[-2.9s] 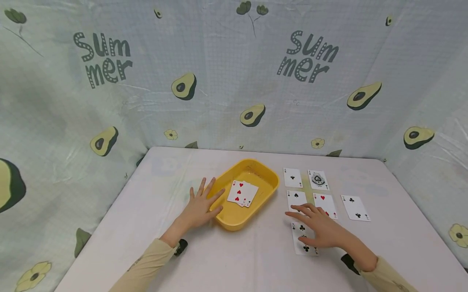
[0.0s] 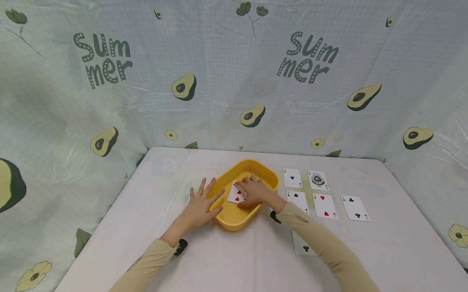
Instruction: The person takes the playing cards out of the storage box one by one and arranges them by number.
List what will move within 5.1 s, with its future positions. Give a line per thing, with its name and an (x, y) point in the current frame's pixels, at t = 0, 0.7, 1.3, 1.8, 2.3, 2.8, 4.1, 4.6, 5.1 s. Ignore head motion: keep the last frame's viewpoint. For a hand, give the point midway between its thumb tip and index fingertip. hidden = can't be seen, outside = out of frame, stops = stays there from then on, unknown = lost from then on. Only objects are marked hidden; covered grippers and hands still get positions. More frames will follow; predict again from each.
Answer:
three of hearts playing card: (239, 192) (238, 194) (239, 192) (246, 187) (257, 186) (275, 199) (325, 228) (334, 238) (335, 240)
right hand: (233, 194) (233, 194) (234, 192) (241, 188) (253, 188) (270, 200) (321, 231) (330, 239) (330, 240)

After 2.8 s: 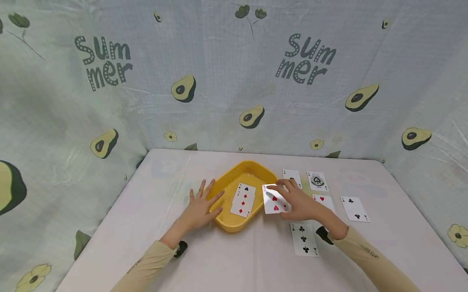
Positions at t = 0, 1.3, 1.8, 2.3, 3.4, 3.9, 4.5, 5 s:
three of hearts playing card: (275, 199) (325, 228) (334, 237) stops
right hand: (270, 200) (321, 231) (330, 239) (330, 240) (313, 215) (295, 201) (264, 188) (245, 191)

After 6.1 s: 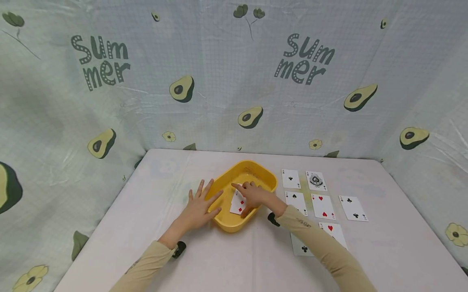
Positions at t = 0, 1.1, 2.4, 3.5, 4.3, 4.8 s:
three of diamonds playing card: (242, 203) (242, 194) (279, 194) (330, 221) (359, 235) (364, 239)
right hand: (232, 200) (233, 194) (275, 194) (327, 220) (357, 234) (363, 239)

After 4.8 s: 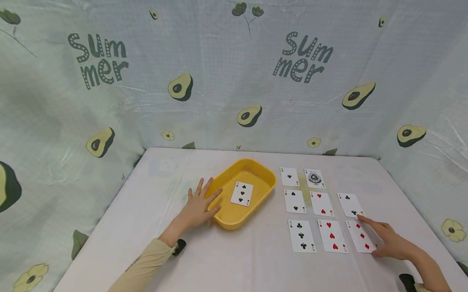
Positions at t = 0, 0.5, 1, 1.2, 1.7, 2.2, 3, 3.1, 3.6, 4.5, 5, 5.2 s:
right hand: (361, 235) (361, 236) (348, 227) (336, 219) (314, 207) (292, 195) (254, 184) (248, 184) (237, 188) (234, 194) (236, 196) (235, 197)

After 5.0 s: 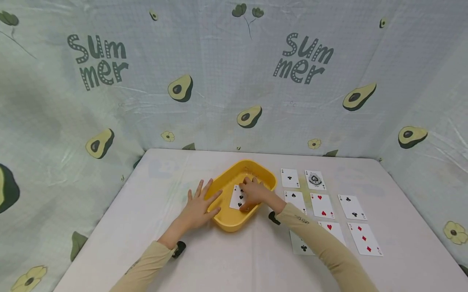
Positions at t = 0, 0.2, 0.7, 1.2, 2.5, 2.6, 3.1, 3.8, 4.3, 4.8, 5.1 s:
three of spades playing card: (241, 197) (240, 198) (240, 198) (241, 199) (240, 191) (242, 191) (250, 188) (269, 191) (295, 202) (319, 210) (338, 213)
right hand: (236, 198) (235, 199) (234, 199) (234, 201) (233, 192) (235, 192) (243, 189) (263, 193) (288, 204) (313, 211) (332, 214)

